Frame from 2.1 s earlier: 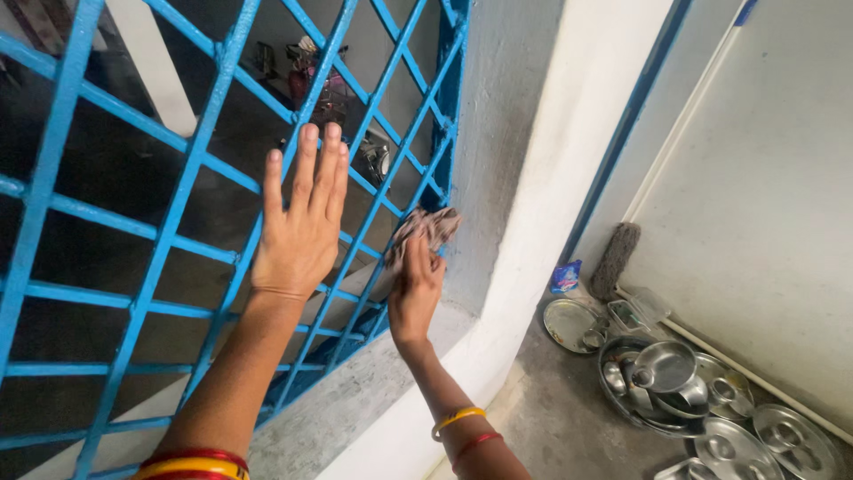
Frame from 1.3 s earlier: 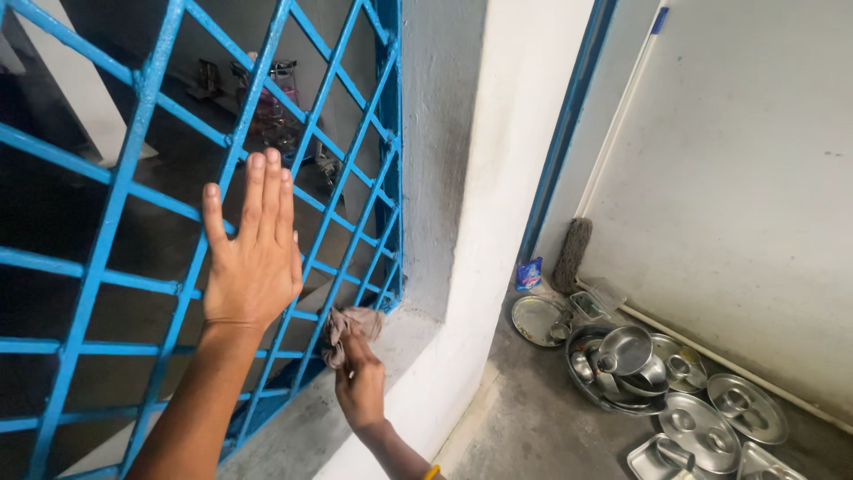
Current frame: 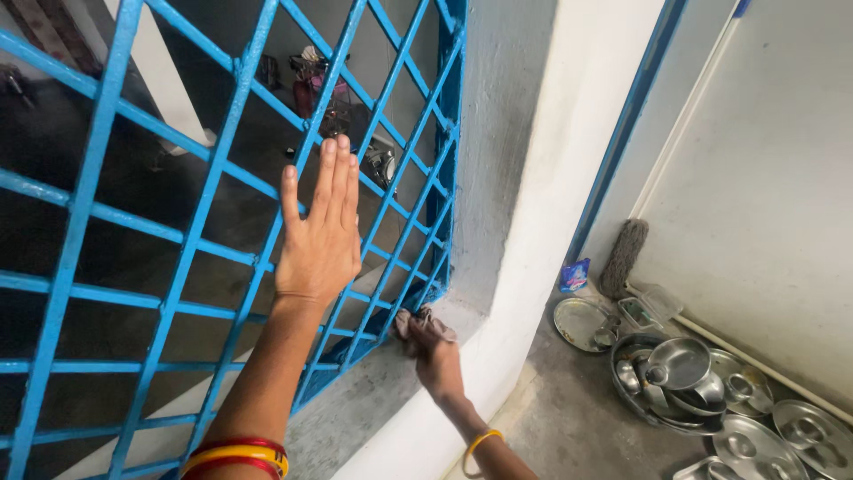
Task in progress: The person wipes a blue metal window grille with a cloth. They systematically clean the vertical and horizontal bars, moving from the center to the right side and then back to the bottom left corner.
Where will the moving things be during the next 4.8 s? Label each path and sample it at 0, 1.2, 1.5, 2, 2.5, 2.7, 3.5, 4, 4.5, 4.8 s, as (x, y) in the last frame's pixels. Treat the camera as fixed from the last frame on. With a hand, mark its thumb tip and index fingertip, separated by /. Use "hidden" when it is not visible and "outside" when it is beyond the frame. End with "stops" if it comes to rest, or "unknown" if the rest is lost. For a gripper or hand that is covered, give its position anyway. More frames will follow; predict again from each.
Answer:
grey-brown cleaning cloth: (422, 328) (426, 330) (447, 226) (451, 243) (453, 247) (451, 178) (447, 213) (451, 107) (454, 167) (454, 130)
right hand: (425, 334)/(415, 305) (431, 336)/(424, 323) (447, 269)/(442, 226) (462, 266)/(457, 225) (465, 249)/(455, 227) (451, 212)/(454, 182) (442, 230)/(465, 220) (447, 127)/(473, 102) (461, 169)/(475, 153) (446, 158)/(481, 133)

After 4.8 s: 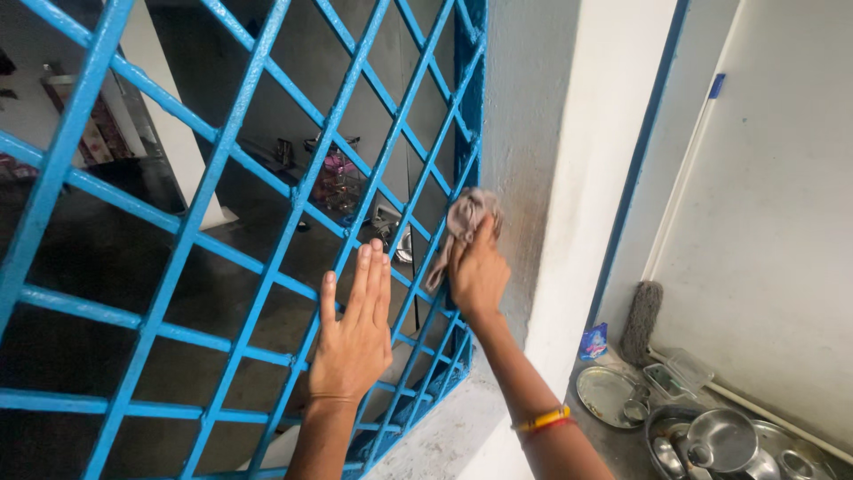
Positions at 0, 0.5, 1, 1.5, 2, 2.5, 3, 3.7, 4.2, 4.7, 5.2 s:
grey-brown cleaning cloth: (468, 220) (482, 192) (479, 324) (474, 376) (408, 437) (389, 460) outside outside (373, 393) (387, 311) (321, 477)
left hand: (380, 314)/(381, 253) (378, 322)/(381, 259) (379, 317)/(382, 255) (376, 318)/(378, 256) outside/(297, 420) outside/(274, 436) outside/(287, 432) (265, 478)/(280, 428) (263, 479)/(278, 433) (263, 471)/(280, 426) (267, 477)/(284, 426)
right hand: (460, 245)/(492, 223) (471, 223)/(490, 208) (469, 337)/(478, 314) (455, 380)/(468, 379) (412, 409)/(407, 408) (402, 424)/(391, 429) outside/(338, 475) outside (361, 433)/(350, 398) (377, 362)/(370, 316) outside/(322, 461)

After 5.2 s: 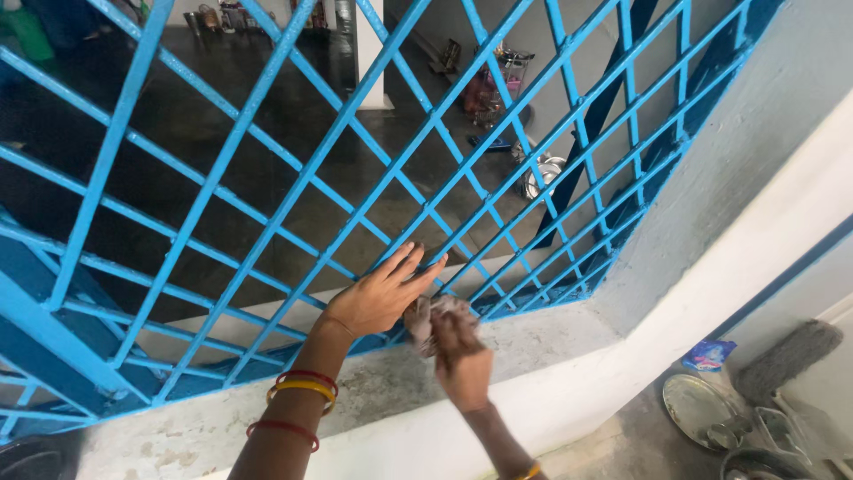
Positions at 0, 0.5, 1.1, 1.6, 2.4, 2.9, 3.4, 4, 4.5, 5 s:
grey-brown cleaning cloth: (437, 320) (471, 290) (543, 281) (618, 228) (603, 260) (528, 298) (412, 339) (408, 306) (461, 228) (432, 241)
left hand: (407, 294)/(431, 262) (409, 293)/(430, 256) (410, 296)/(424, 263) (409, 288)/(434, 255) (409, 293)/(435, 258) (374, 277)/(410, 245) (346, 279)/(373, 237) (343, 277)/(367, 235) (339, 272)/(358, 228) (324, 275)/(353, 234)
right hand: (451, 337)/(444, 308) (453, 334)/(453, 313) (509, 297)/(518, 274) (592, 255)/(614, 216) (565, 282)/(587, 249) (526, 318)/(522, 301) (395, 361)/(390, 349) (393, 339)/(388, 323) (423, 275)/(417, 257) (416, 272)/(402, 232)

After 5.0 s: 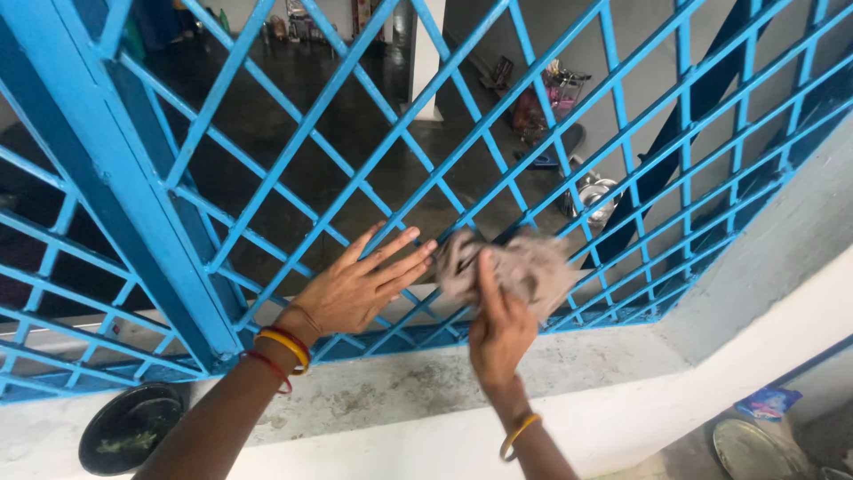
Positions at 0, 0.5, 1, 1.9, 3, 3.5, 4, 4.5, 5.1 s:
grey-brown cleaning cloth: (507, 271) (446, 316) (510, 217) (281, 230) (192, 139) (214, 242) (296, 117) (231, 292) (202, 343)
left hand: (397, 294)/(431, 257) (412, 309)/(418, 243) (404, 295)/(385, 238) (313, 277)/(285, 230) (252, 226)/(241, 182) (250, 292)/(224, 258) (303, 211)/(314, 157) (251, 322)/(226, 277) (244, 375)/(219, 343)
right hand: (486, 300)/(478, 259) (422, 355)/(410, 331) (457, 266)/(461, 225) (490, 195)/(494, 142) (456, 175)/(450, 125) (431, 173)/(443, 119) (391, 232)/(382, 183) (396, 236)/(384, 186) (398, 245)/(383, 197)

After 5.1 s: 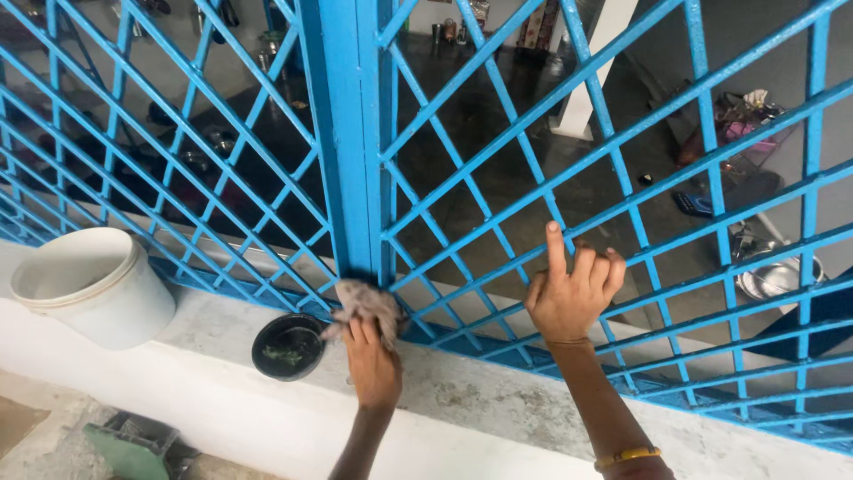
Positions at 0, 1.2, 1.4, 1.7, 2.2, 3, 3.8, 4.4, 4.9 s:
grey-brown cleaning cloth: (364, 311) (383, 280) (382, 292) (378, 271) (382, 291) (384, 315) (408, 363) (420, 351) (420, 353)
left hand: (386, 347)/(376, 314) (390, 308)/(384, 275) (394, 312)/(386, 273) (395, 304)/(386, 270) (385, 324)/(381, 298) (389, 344)/(382, 321) (426, 378)/(417, 354) (439, 359)/(434, 351) (434, 373)/(424, 374)

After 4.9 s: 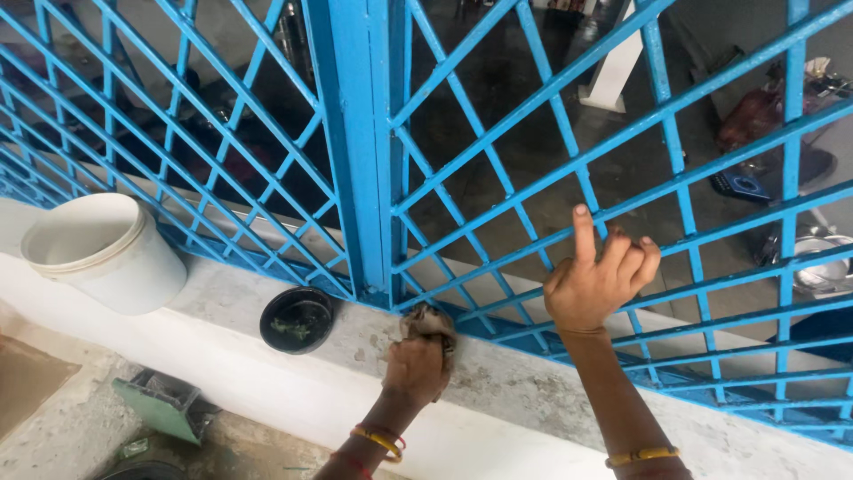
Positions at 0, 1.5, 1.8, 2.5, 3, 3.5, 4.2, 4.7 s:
grey-brown cleaning cloth: (428, 331) (420, 332) (410, 337) (451, 334) (452, 323) (468, 354) (483, 358) (502, 379)
left hand: (442, 352)/(432, 352) (430, 335)/(419, 338) (421, 337)/(410, 334) (460, 374)/(463, 343) (461, 352)/(459, 322) (460, 407)/(467, 373) (396, 330)/(397, 319) (396, 335)/(397, 325)
right hand: (583, 256)/(585, 206) (574, 249)/(574, 200) (574, 252)/(574, 204) (574, 252)/(575, 204) (570, 251)/(572, 201) (493, 373)/(510, 344) (461, 353)/(466, 319) (468, 363)/(471, 321)

